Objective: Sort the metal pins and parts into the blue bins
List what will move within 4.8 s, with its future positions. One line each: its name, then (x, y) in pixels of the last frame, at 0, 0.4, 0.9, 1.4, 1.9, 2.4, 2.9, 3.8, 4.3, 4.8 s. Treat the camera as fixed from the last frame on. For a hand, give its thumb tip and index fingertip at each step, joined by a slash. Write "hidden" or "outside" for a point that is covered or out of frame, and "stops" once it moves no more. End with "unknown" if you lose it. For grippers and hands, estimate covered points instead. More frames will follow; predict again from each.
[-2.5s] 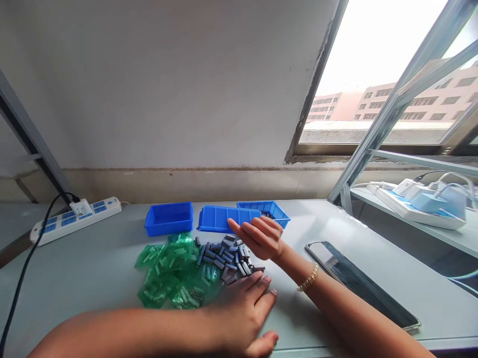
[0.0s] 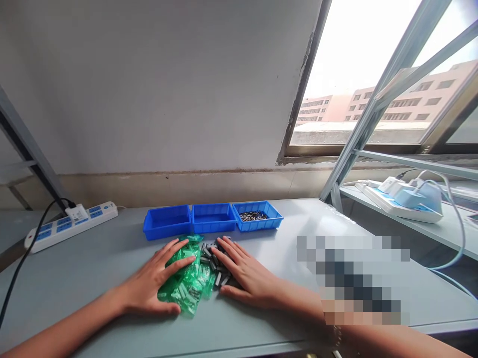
light blue plastic bin: (257, 215) (257, 215) (257, 215) (259, 216) (268, 216) (240, 233) (230, 227) (233, 224) (254, 203) (265, 210)
pile of metal pins: (254, 216) (254, 216) (254, 216) (255, 217) (267, 218) (241, 238) (232, 238) (245, 257) stops
left hand: (181, 313)/(195, 260) (178, 247)/(182, 227) (174, 231)/(181, 231) (192, 241)/(201, 236) (286, 356)/(284, 301) (294, 356)/(282, 299) outside/(282, 299) (293, 357)/(285, 293) outside/(285, 293) (288, 345)/(278, 289)
right hand: (220, 293)/(212, 249) (227, 228)/(217, 218) (229, 224)/(222, 224) (248, 207)/(247, 202) (267, 200)/(263, 202) (252, 219)/(244, 220) (247, 227)/(232, 219) (247, 232)/(240, 222) (278, 204)/(268, 195) (257, 200)/(255, 196)

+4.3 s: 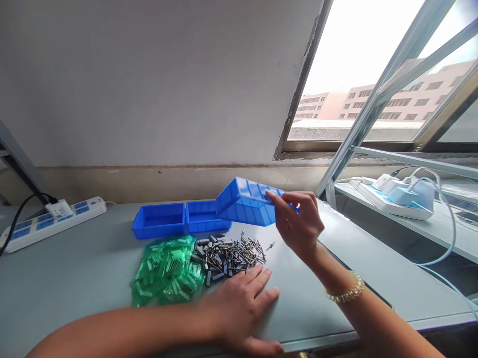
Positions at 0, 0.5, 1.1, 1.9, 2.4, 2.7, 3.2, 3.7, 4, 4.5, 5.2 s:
pile of metal pins: (239, 256) (239, 256) (239, 256) (224, 262) (226, 251) stops
small green bag of parts: hidden hidden hidden hidden hidden hidden hidden (184, 246) (181, 244) (206, 253) (206, 258)
left hand: outside/(279, 293) (281, 348)/(272, 289) (280, 345)/(271, 294) (183, 310)/(181, 250) (175, 232)/(177, 217) (177, 227)/(182, 222) (174, 229)/(184, 224) (178, 245)/(184, 243) (178, 234)/(180, 240) (200, 254)/(197, 247) (193, 262)/(195, 270)
right hand: (275, 201)/(265, 191) (252, 196)/(250, 192) (256, 194)/(249, 192) (219, 281)/(221, 242) (239, 221)/(228, 209) (247, 224)/(234, 214) (249, 226)/(235, 215) (241, 223)/(227, 218) (232, 227)/(222, 227) (211, 256)/(216, 255) (223, 251)/(219, 258)

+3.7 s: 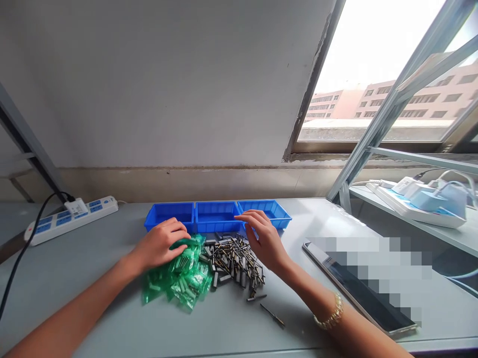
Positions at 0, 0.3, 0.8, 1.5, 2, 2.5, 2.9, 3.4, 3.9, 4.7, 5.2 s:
small green bag of parts: (191, 246) (189, 243) (214, 253) (214, 257) (177, 210) (177, 210) (177, 210) (177, 210) (177, 210) hidden hidden
small green bag of parts: hidden hidden hidden hidden hidden (179, 254) (211, 256) (217, 258) (215, 253) (180, 210) (180, 210)
left hand: (186, 244)/(191, 243) (186, 234)/(188, 239) (208, 254)/(204, 247) (200, 261)/(202, 269) (174, 209)/(171, 200) (174, 266)/(184, 260) (199, 249)/(198, 253) (199, 265)/(204, 277) (202, 257)/(200, 261) (176, 242)/(182, 233) (183, 241)/(185, 244)
right hand: (248, 225)/(234, 219) (240, 229)/(230, 228) (218, 256)/(223, 256) (231, 252)/(226, 259) (230, 245)/(225, 242) (224, 251)/(220, 254) (215, 263)/(215, 257) (234, 252)/(231, 269) (229, 252)/(231, 251) (229, 247)/(226, 248) (229, 247)/(227, 249)

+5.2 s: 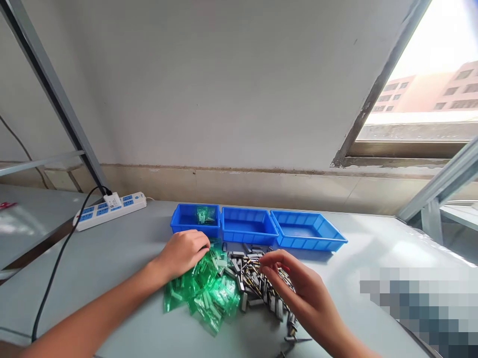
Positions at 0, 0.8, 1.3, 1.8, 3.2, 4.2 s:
small green bag of parts: (208, 252) (248, 275) (254, 284) (234, 249) (206, 217) (206, 217)
small green bag of parts: hidden hidden hidden hidden (240, 268) (249, 284)
left hand: (208, 248)/(211, 252) (235, 278)/(229, 276) (226, 302)/(239, 308) (222, 246)/(214, 249) (227, 269)/(218, 275) (225, 288)/(229, 298)
right hand: (265, 268)/(261, 269) (256, 277)/(254, 275) (276, 279)/(272, 303) (269, 266)/(268, 255) (248, 271)/(250, 274) (266, 278)/(261, 283)

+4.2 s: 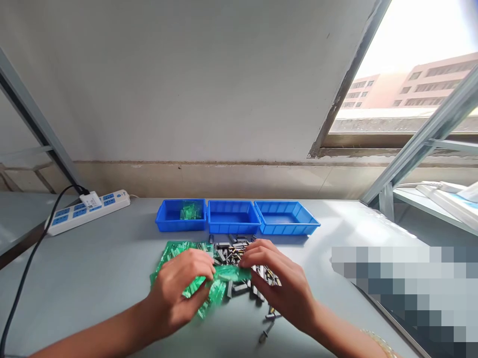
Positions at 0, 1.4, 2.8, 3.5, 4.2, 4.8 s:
pile of metal pins: (258, 271) (255, 277) (272, 259) stops
pile of green plastic bags: (187, 275) (203, 280) (210, 277) stops
small green bag of parts: (231, 272) (191, 213) (191, 213) (191, 213) hidden hidden
small green bag of parts: hidden hidden (221, 268) (228, 277) (183, 211) (183, 211)
left hand: (209, 279)/(213, 287) (202, 323)/(214, 258) (211, 256)/(215, 255) (202, 281)/(214, 294) (171, 212)/(170, 200) (189, 255)/(194, 234)
right hand: (248, 265)/(243, 270) (248, 315)/(237, 252) (222, 281)/(226, 274) (250, 270)/(245, 295) (240, 265)/(233, 257) (237, 270)/(231, 270)

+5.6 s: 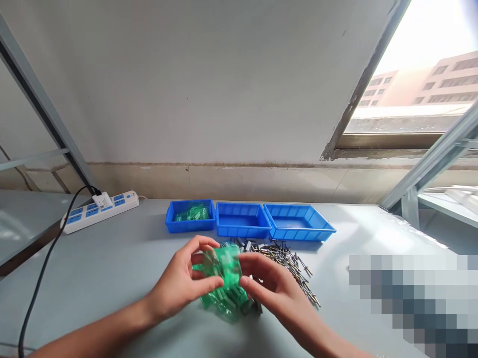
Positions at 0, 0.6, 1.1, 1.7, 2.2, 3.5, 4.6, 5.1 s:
small green bag of parts: (222, 265) (237, 285) (231, 259) (192, 212) (192, 212) (192, 212) hidden hidden
small green bag of parts: (190, 281) (190, 281) (190, 281) (190, 281) (190, 255) (233, 267) (194, 213) (194, 213)
small green bag of parts: hidden hidden hidden hidden hidden hidden (211, 257) (214, 242)
left hand: (218, 275)/(216, 248) (213, 283)/(218, 301) (218, 271)/(216, 275) (179, 213)/(180, 206) (194, 267)/(202, 248) (220, 279)/(221, 282) (209, 278)/(216, 256) (200, 239)/(200, 245)
right hand: (239, 278)/(237, 270) (262, 272)/(255, 297) (249, 269)/(247, 260) (246, 268)/(240, 262) (245, 272)/(238, 266) (248, 277)/(243, 263) (247, 273)/(239, 273) (241, 276)/(236, 273)

